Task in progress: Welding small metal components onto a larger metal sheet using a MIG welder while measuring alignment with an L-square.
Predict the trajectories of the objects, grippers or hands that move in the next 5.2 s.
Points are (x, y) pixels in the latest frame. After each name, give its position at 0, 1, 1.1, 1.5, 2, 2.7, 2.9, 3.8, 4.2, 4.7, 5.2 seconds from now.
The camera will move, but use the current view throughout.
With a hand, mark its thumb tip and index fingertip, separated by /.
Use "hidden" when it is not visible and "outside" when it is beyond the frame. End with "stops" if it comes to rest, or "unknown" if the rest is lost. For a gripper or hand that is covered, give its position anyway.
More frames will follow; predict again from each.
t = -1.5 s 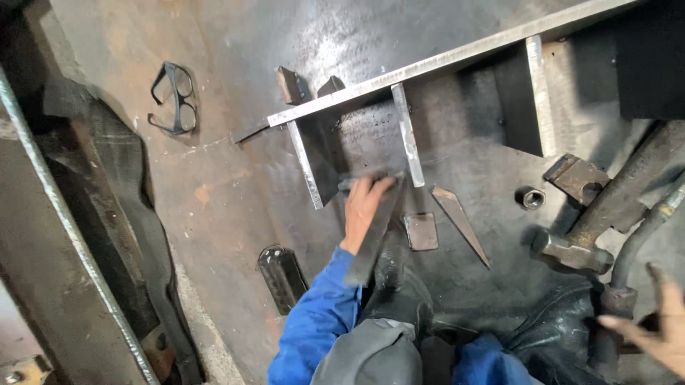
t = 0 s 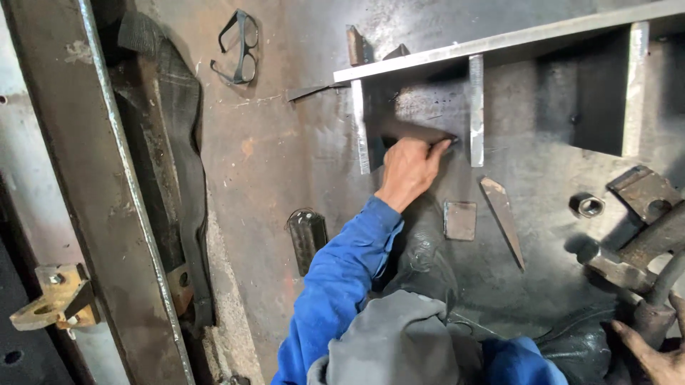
steel L-square ruler: (430, 139) (456, 130) (457, 131) (459, 124) (462, 125) (461, 125) (461, 127) (458, 154) (319, 139) (345, 154) (345, 154)
tapered steel wedge: (503, 217) (503, 217) (503, 217) (503, 217) (503, 217) (503, 217) (503, 217) (503, 217) (500, 213) (449, 213) (454, 194)
left hand: (446, 144)/(443, 142) (452, 127)/(428, 113) (452, 127)/(430, 127) (451, 103)/(447, 98) (452, 104)/(449, 100) (451, 103)/(449, 101) (452, 103)/(448, 101) (449, 132)/(443, 131) (316, 136)/(314, 139) (478, 120)/(441, 108) (484, 108)/(465, 109)
right hand: (614, 326)/(667, 311) (622, 327)/(668, 313) (621, 327)/(668, 315) (622, 328)/(666, 316) (622, 329)/(665, 316) (623, 333)/(670, 318) (622, 333)/(669, 319) (578, 295)/(594, 270) (495, 241)/(520, 239) (430, 216)/(449, 206) (446, 203)/(460, 196)

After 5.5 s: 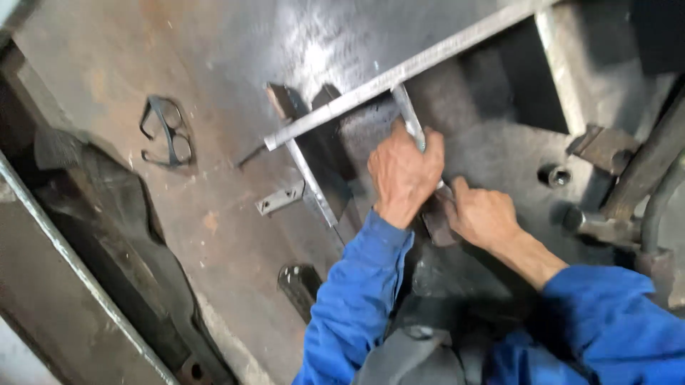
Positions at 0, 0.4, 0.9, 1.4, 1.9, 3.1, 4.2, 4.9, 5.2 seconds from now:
steel L-square ruler: (311, 201) (311, 201) (311, 201) (309, 210) (261, 221) (404, 133) stops
tapered steel wedge: (445, 197) (433, 205) (437, 206) (493, 214) (488, 212) (489, 213) hidden (456, 155) (460, 162)
left hand: (430, 128)/(409, 130) (428, 124)/(410, 125) (431, 123)/(411, 128) (323, 228)/(298, 228) (282, 235)/(283, 230) (405, 146)/(403, 148) stops
right hand: (434, 220)/(442, 210) (429, 224)/(441, 216) (441, 213)/(458, 207) (504, 244)/(531, 240) (500, 239)/(522, 233) (498, 240)/(523, 234) (453, 180)/(456, 184) (464, 178)/(453, 200) (471, 186)/(464, 210)

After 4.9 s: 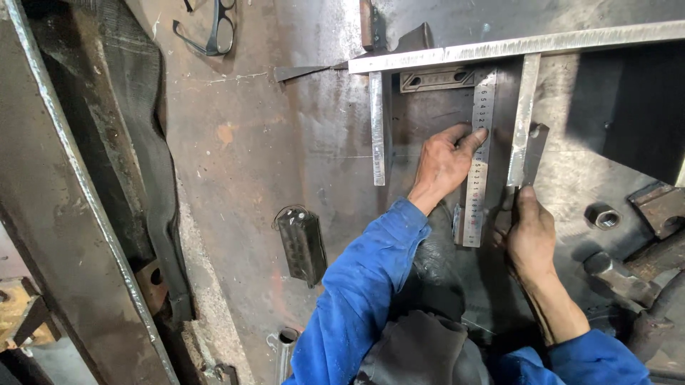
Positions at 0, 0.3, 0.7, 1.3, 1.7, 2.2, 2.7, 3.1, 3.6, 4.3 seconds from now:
steel L-square ruler: (483, 121) (481, 121) (481, 121) (469, 128) (474, 124) (479, 120) (479, 118) (478, 120) (479, 119) (471, 147)
tapered steel wedge: (532, 163) (529, 171) (508, 221) (496, 210) (481, 212) (491, 214) (523, 207) (522, 205) (522, 205) (517, 214)
left hand: (483, 133)/(474, 133) (483, 133)/(472, 132) (483, 133)/(472, 136) (472, 143)/(468, 140) (476, 137)/(470, 136) (480, 132)/(472, 137) (479, 131)/(471, 132) (479, 130)/(472, 133) (479, 130)/(473, 132) (472, 156)/(461, 155)
right hand: (529, 189)/(504, 207) (529, 199)/(507, 220) (519, 252)/(517, 259) (506, 236)/(516, 241) (480, 216)/(484, 216) (498, 228)/(508, 227) (528, 227)/(538, 233) (528, 227)/(539, 236) (528, 227)/(540, 238) (523, 241)/(548, 250)

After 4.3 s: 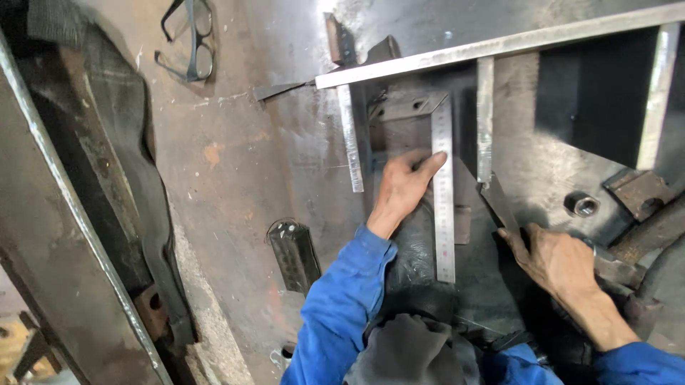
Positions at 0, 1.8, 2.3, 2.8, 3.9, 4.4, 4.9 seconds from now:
steel L-square ruler: (442, 148) (341, 142) stops
tapered steel wedge: (501, 209) (518, 216) stops
MIG welding torch: (643, 306) hidden hidden (576, 237) (610, 200) (621, 200) (601, 205)
left hand: (443, 157)/(435, 157) (541, 176)/(545, 108) (532, 172)/(533, 105) (531, 177)/(529, 108) (532, 185)/(529, 116) (532, 183)/(525, 115) (546, 181)/(547, 116)

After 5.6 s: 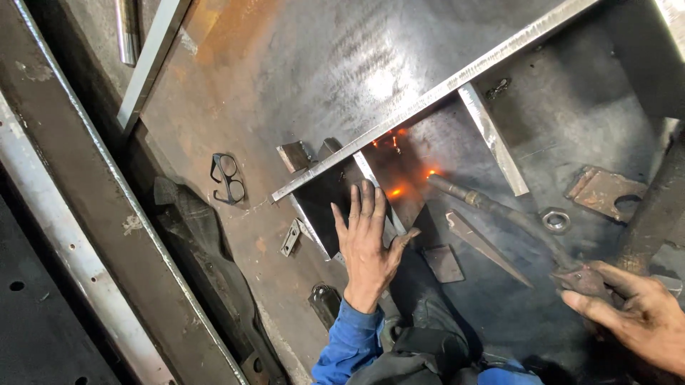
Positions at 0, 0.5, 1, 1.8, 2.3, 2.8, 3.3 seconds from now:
MIG welding torch: (565, 265) (558, 265) (552, 265) (548, 263) (557, 265) (565, 269) (565, 262)
left hand: (419, 233)/(377, 189) (417, 236)/(376, 190) (414, 235)/(380, 194) (417, 234)/(390, 208) (417, 234)/(376, 191) (421, 236)/(378, 192) (415, 234)/(381, 204)
right hand: (569, 301)/(577, 276) (560, 298)/(565, 280) (551, 295)/(568, 259) (544, 297)/(558, 263) (558, 299)/(564, 270) (567, 304)/(577, 270) (568, 301)/(569, 278)

